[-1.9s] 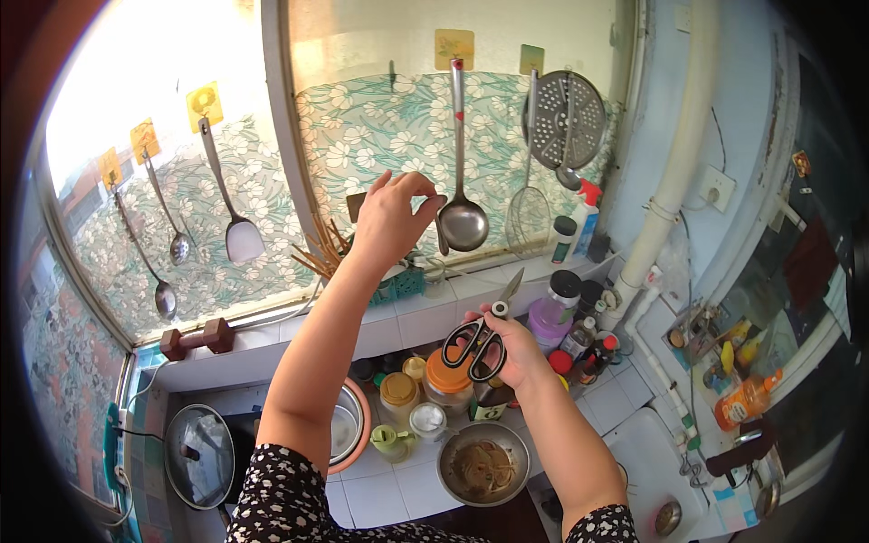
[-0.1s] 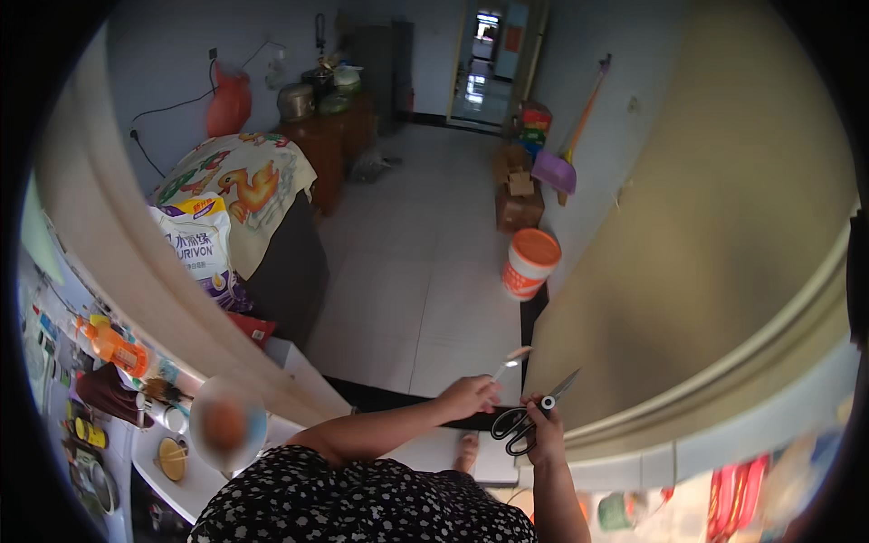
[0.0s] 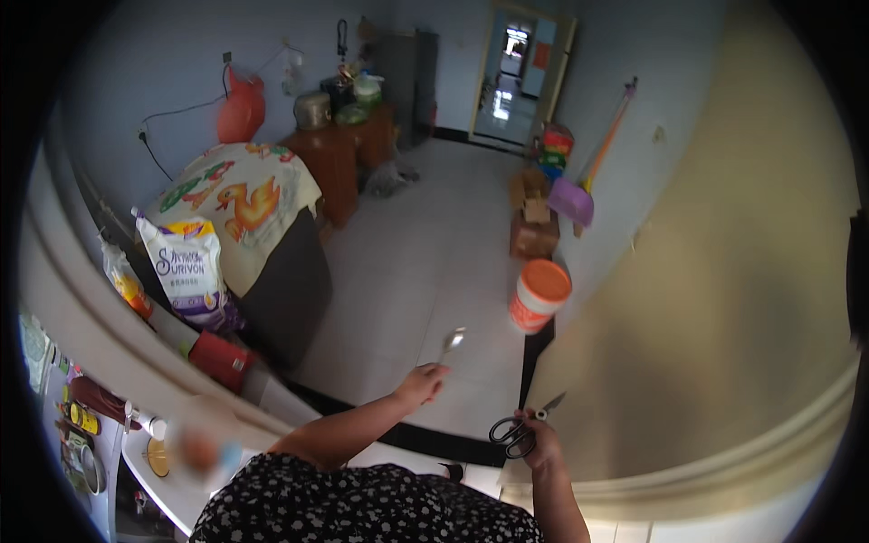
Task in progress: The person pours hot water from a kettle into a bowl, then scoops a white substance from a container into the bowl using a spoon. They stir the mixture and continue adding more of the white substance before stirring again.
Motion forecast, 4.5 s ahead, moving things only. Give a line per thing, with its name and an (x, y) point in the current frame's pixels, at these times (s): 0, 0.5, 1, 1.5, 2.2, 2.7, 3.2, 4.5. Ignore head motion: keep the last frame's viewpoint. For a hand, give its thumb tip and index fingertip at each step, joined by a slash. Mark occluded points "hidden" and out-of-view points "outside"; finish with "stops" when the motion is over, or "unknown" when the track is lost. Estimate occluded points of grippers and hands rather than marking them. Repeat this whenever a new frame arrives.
black-handled scissors: (527, 426) (485, 243) (498, 170) (482, 129) (514, 109) (505, 95) (522, 94) (512, 81)
small metal spoon: (449, 346) (425, 231) (486, 147) (468, 112) (494, 103) (497, 90) (507, 91) (503, 75)
left hand: (446, 371)/(450, 375) (431, 245)/(435, 248) (486, 152)/(489, 157) (473, 116)/(475, 119) (495, 106)/(495, 108) (502, 92)/(502, 95) (508, 92)/(508, 94) (506, 77)/(505, 77)
right hand: (526, 419)/(526, 411) (488, 241)/(483, 240) (499, 169)/(495, 169) (487, 129)/(483, 133) (516, 110)/(514, 111) (508, 95)/(506, 97) (524, 94)/(523, 95) (517, 80)/(515, 81)

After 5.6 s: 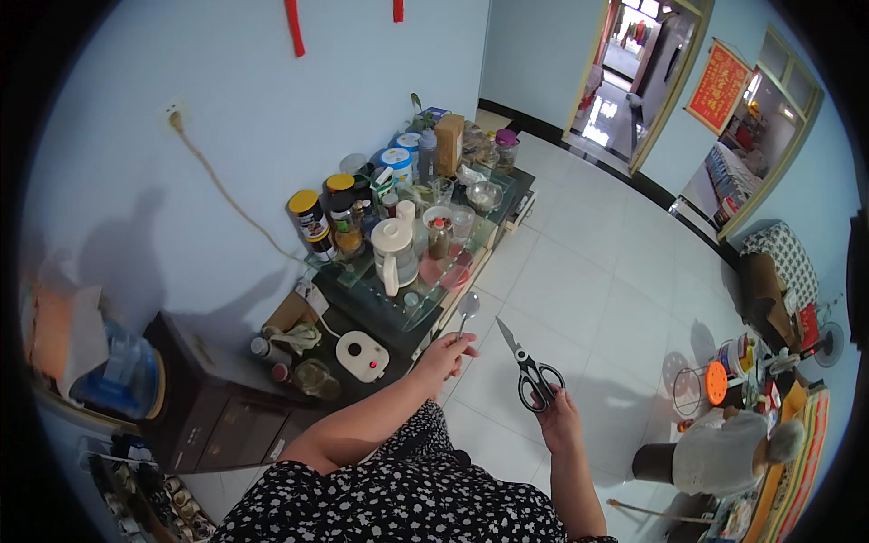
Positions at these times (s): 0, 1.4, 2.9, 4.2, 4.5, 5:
black-handled scissors: (530, 371) (477, 211) (469, 208) stops
small metal spoon: (466, 314) (478, 202) (477, 208) (488, 185) stops
glass kettle with cream lid: (395, 254) (395, 254) (403, 265) (504, 204) (504, 202) (504, 194)
left hand: (464, 338)/(473, 341) (490, 205)/(493, 210) (415, 283)/(407, 291) (520, 214)/(514, 225) (518, 209)/(518, 223) (515, 199)/(515, 214)
right hand: (562, 389)/(549, 386) (496, 214)/(491, 220) (490, 220)/(485, 223) (500, 180)/(499, 183) stops

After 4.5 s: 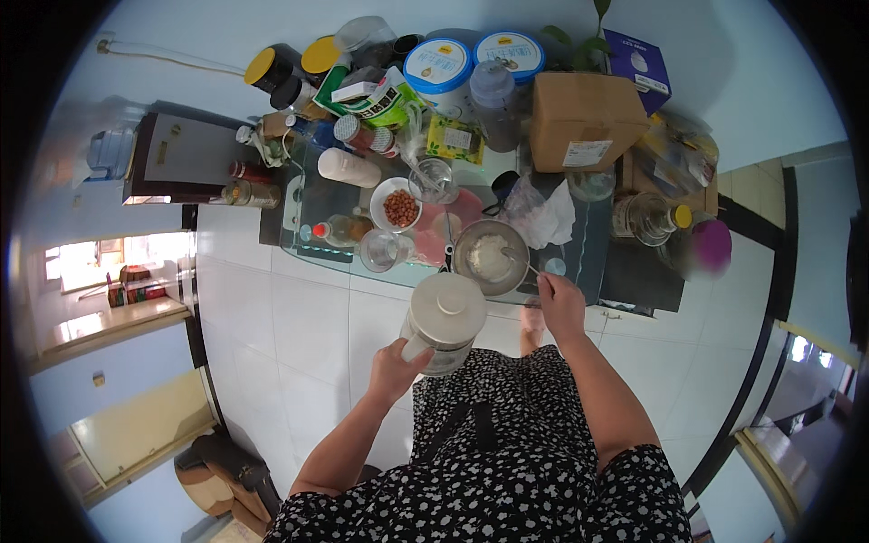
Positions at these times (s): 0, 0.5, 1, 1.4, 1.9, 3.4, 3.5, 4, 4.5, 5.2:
small metal spoon: (520, 261) (528, 267) (518, 261) (508, 260) (505, 264) (511, 271) (512, 264) (513, 279) (516, 269) (512, 255)
glass kettle with cream lid: (443, 323) (463, 318) (462, 316) (455, 316) (448, 318) (456, 310) stops
left hand: (431, 354)/(412, 354) (452, 344)/(428, 347) (449, 342)/(430, 348) (444, 347)/(428, 348) (441, 347)/(426, 348) (445, 341)/(425, 343) (443, 343)/(424, 345) (443, 347)/(424, 346) (446, 345)/(426, 348) (446, 338)/(425, 341)
right hand: (542, 280)/(543, 277) (547, 281)/(549, 277) (535, 273)/(537, 272) (527, 264)/(528, 264) (525, 264)/(527, 267) (529, 269)/(533, 275) (533, 267)/(536, 274) (532, 280)/(537, 284) (534, 277)/(540, 280) (532, 260)/(535, 262)

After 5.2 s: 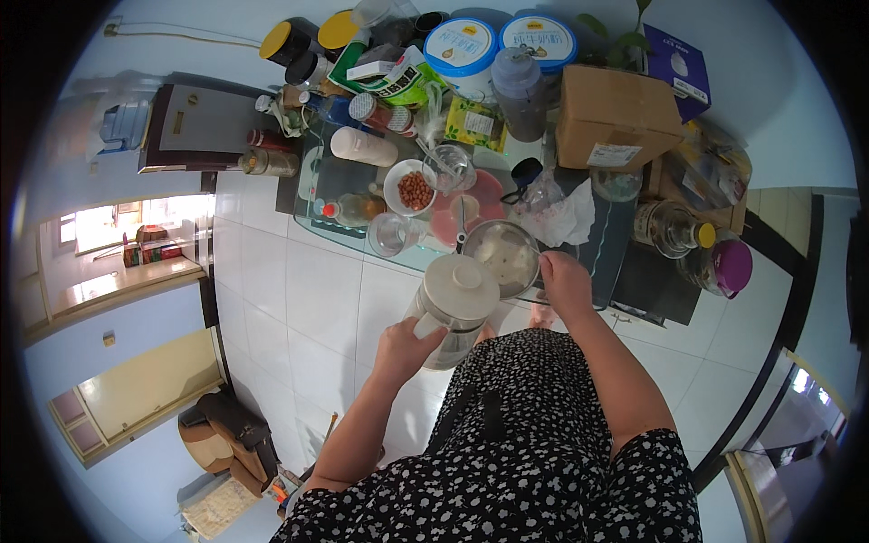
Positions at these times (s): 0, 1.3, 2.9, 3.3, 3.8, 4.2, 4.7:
small metal spoon: (523, 251) (527, 260) (556, 267) (558, 249) (548, 245) (544, 253) (536, 234)
glass kettle with cream lid: (458, 307) (404, 325) (302, 193) stops
left hand: (444, 331)/(425, 331) (392, 364)/(390, 355) (301, 225)/(307, 223) (323, 265)/(319, 259) (427, 255)/(388, 223) (417, 252)/(384, 222) (426, 283)/(398, 232)
right hand: (543, 259)/(546, 261) (549, 267)/(552, 267) (562, 270)/(558, 278) (573, 270)/(572, 277) (569, 271)/(572, 275) (557, 269)/(562, 272) (559, 257)/(560, 259)

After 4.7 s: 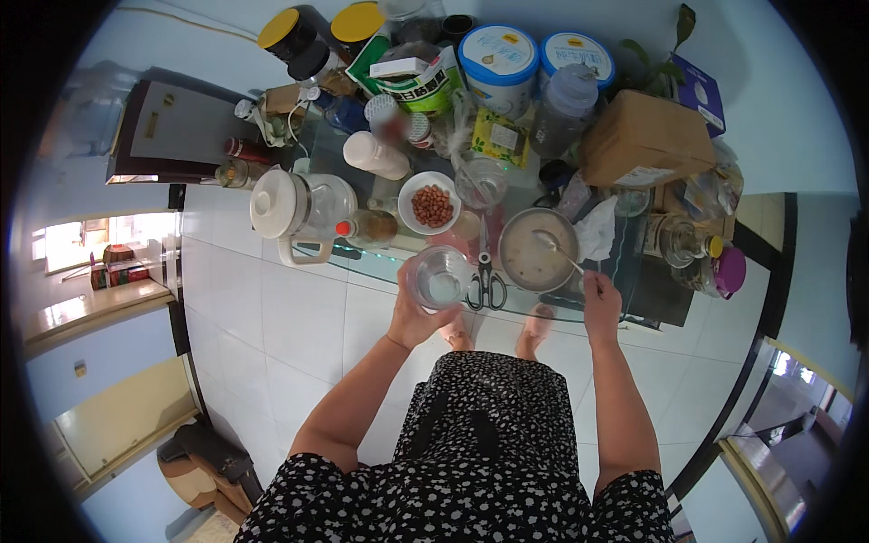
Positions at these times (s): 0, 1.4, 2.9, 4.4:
clear plastic cup: (439, 277) (516, 283) (508, 276) (438, 266)
left hand: (460, 310)/(426, 255) (510, 314)/(490, 259) (503, 308)/(485, 251) (454, 291)/(425, 248)

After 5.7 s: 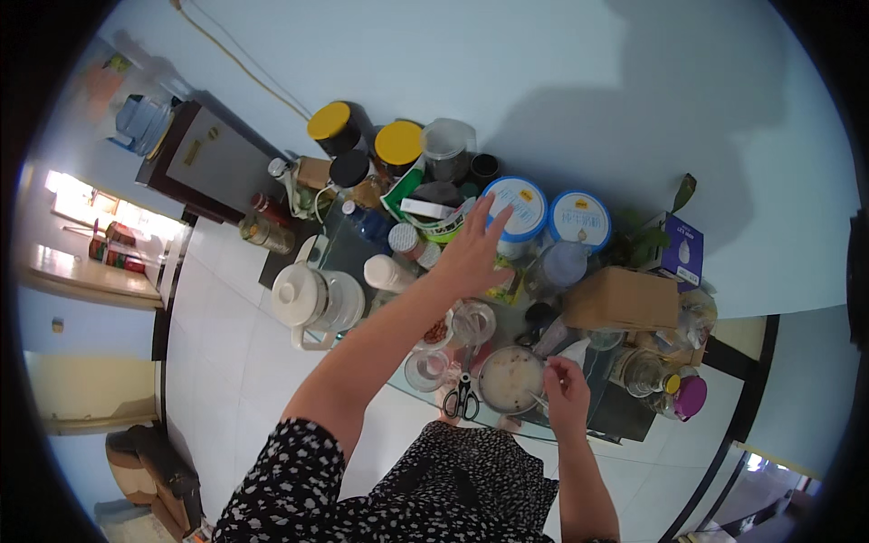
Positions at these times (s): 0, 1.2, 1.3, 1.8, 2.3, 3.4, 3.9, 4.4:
milk powder can with blue lid: (515, 214) (515, 214) (515, 214) (515, 214) (515, 214) (506, 198) (558, 185) (628, 409)
translucent gray shaker bottle: (557, 270) (557, 270) (557, 270) (555, 267) (529, 274) (459, 277) (509, 209) (522, 198)
left hand: (506, 272)/(505, 210) (569, 246)/(595, 223) (561, 268)/(591, 243) (553, 294)/(568, 248) (528, 297)/(536, 253) (453, 297)/(431, 251) (510, 224)/(507, 180) (513, 223)/(508, 167)
right hand: (549, 371)/(549, 362) (565, 415)/(565, 408) (577, 407)/(578, 399) (572, 247)/(586, 190) (558, 256)/(577, 190) (504, 217)/(520, 146) (581, 244)/(598, 107) (632, 472)/(684, 357)

